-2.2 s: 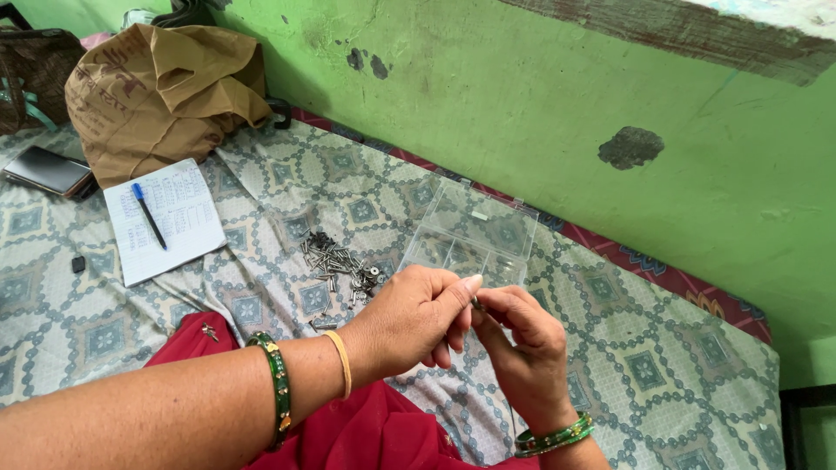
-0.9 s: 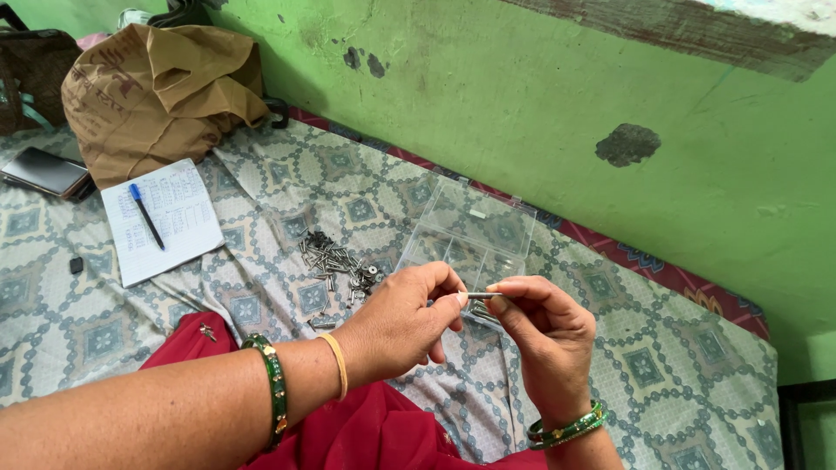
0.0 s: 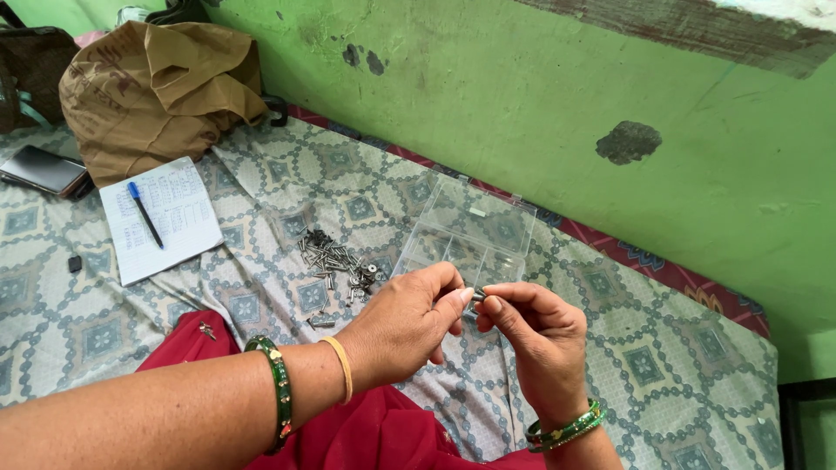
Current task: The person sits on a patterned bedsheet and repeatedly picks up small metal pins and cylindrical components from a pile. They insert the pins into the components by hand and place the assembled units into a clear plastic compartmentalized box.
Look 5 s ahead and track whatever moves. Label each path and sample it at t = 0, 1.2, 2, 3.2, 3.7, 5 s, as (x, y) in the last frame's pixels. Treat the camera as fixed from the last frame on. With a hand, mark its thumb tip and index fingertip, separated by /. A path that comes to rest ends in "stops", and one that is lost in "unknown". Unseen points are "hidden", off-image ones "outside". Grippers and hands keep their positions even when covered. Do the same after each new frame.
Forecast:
left hand: (468, 291)/(461, 311) (469, 294)/(465, 308) (470, 294)/(470, 296) (476, 308)/(481, 304) (479, 311)/(484, 305) (477, 315)/(485, 304)
right hand: (494, 306)/(488, 290) (491, 308)/(492, 289) (504, 300)/(505, 279) (479, 318)/(475, 296) stops

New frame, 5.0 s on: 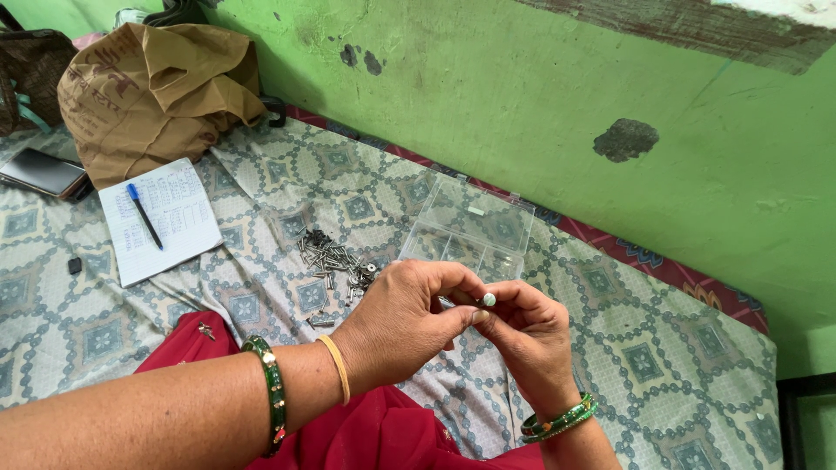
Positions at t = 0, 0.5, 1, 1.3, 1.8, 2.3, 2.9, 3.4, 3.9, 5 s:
small metal pin: hidden hidden (461, 288) (460, 291) (468, 309) hidden hidden hidden hidden hidden
left hand: (476, 314)/(484, 303) (476, 297)/(478, 299) (464, 297)/(467, 296) (466, 300)/(468, 298) (468, 316)/(473, 320) (469, 318)/(478, 313) (464, 318)/(470, 304) (468, 306)/(468, 308) (472, 303)/(463, 315) (461, 282)/(452, 306)
right hand: (479, 315)/(479, 297) (481, 313)/(481, 299) (495, 309)/(500, 289) (498, 307)/(502, 286) (493, 313)/(493, 293) (481, 324)/(484, 300) (478, 312)/(479, 292) (474, 313)/(476, 295) (467, 318)/(473, 303) (501, 305)/(500, 290)

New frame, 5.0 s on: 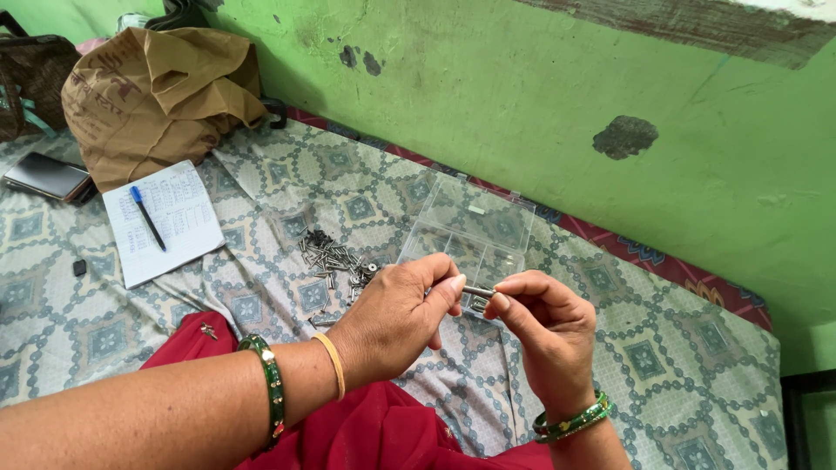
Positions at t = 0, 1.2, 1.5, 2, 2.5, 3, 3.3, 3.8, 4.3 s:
long silver metal cylinder: (479, 292) (492, 299) (480, 295) (485, 292) (480, 297) (503, 316) (509, 300) (461, 302) (450, 289)
left hand: (461, 280)/(452, 304) (472, 288)/(466, 312) (465, 277)/(449, 319) (464, 280)/(457, 314) (467, 281)/(456, 324) (474, 286)/(465, 334) (476, 300)/(462, 334) (459, 290)/(447, 305) (434, 293)/(434, 291)
right hand: (501, 303)/(500, 288) (489, 309)/(489, 294) (496, 308)/(497, 292) (502, 304)/(503, 287) (493, 310)/(491, 295) (482, 319)/(484, 302) (498, 306)/(490, 298) (452, 316)/(456, 301) (472, 302)/(469, 286)

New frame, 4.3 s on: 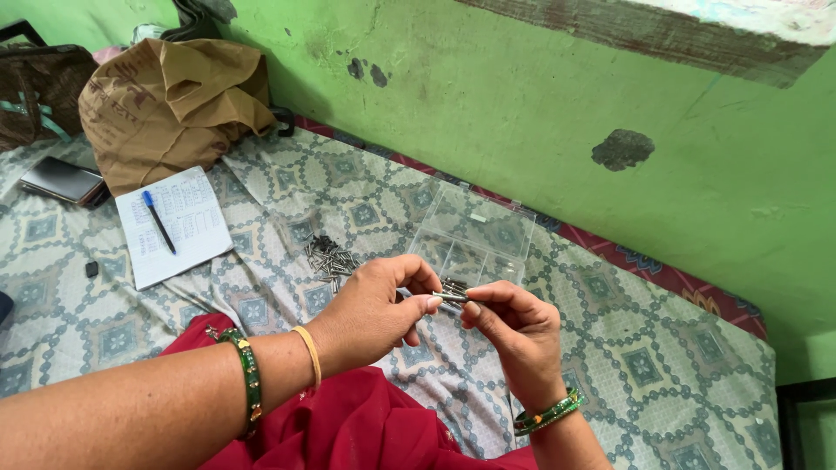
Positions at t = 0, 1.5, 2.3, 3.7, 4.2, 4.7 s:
long silver metal cylinder: (452, 298) (472, 299) (477, 303) (476, 315) stops
small metal pin: (435, 294) hidden (455, 303) hidden hidden hidden
left hand: (436, 301)/(436, 300) (457, 294)/(460, 291) (456, 309)/(457, 304) (468, 323)/(471, 317) (467, 322)/(470, 317) (476, 311)/(469, 315)
right hand: (473, 311)/(471, 295) (490, 303)/(476, 296) (485, 313)/(488, 291) (468, 331)/(467, 308) stops

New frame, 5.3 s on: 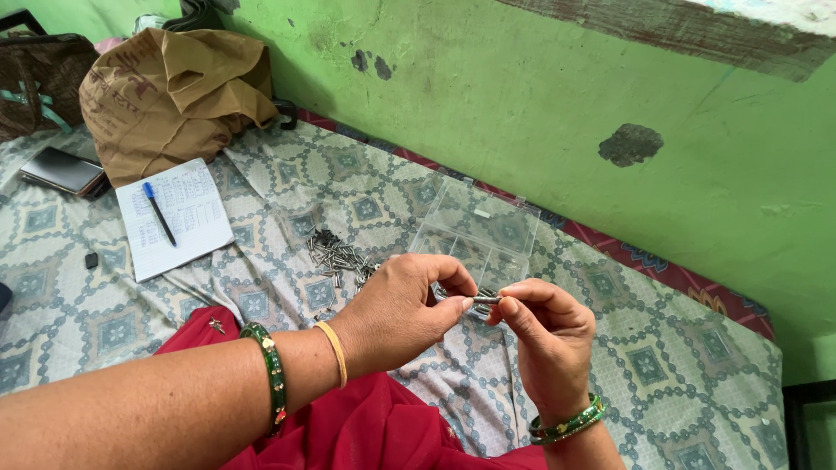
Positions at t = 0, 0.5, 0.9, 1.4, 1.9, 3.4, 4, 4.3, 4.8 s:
long silver metal cylinder: (486, 300) (487, 297) (502, 301) (495, 302) (488, 298) (475, 292) (469, 258) (468, 265) (460, 270)
left hand: (467, 301)/(469, 300) (474, 305)/(475, 303) (475, 304)/(475, 314) (477, 312)/(485, 310) (480, 297)/(477, 311) (478, 293)/(474, 297) (416, 216)/(406, 215) (363, 203)/(354, 203) (321, 230)/(309, 216)
right hand: (509, 305)/(506, 292) (506, 309)/(514, 298) (503, 311)/(524, 276) (496, 314)/(506, 287) (493, 310)/(493, 294) (470, 310)/(473, 294) (475, 270)/(476, 262) (474, 273)/(477, 266) (463, 274)/(466, 269)

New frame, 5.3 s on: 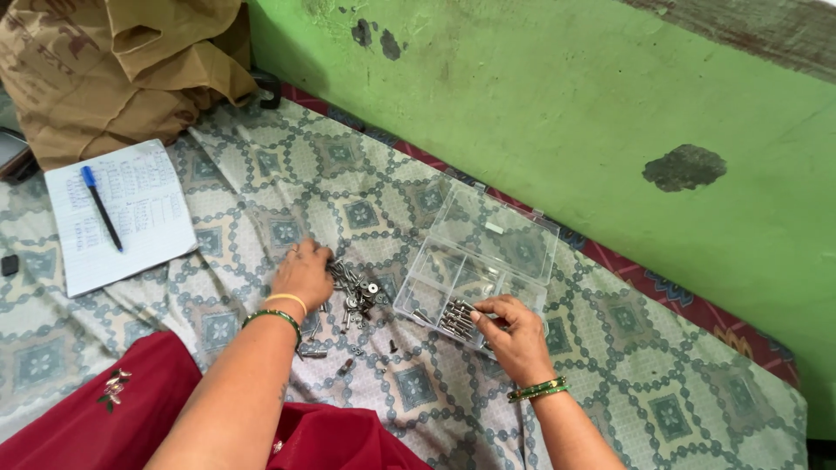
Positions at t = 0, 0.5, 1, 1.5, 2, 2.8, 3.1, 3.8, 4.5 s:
long silver metal cylinder: (473, 309) (478, 311) (478, 312) (478, 310) (479, 313) (480, 314) (481, 315) (482, 320) (476, 328)
pile of small metal pins and screws: (351, 287) (345, 305) (346, 307) (343, 309) (334, 317) (359, 317) (359, 316) (364, 307) (354, 303)
left hand: (326, 276)/(329, 257) (335, 275)/(320, 251) (376, 298)/(368, 278) (375, 337)/(377, 320) (388, 344)/(393, 328) (384, 362)/(373, 319) (364, 355)/(355, 309) (371, 328)/(363, 315) (391, 330)/(387, 323)

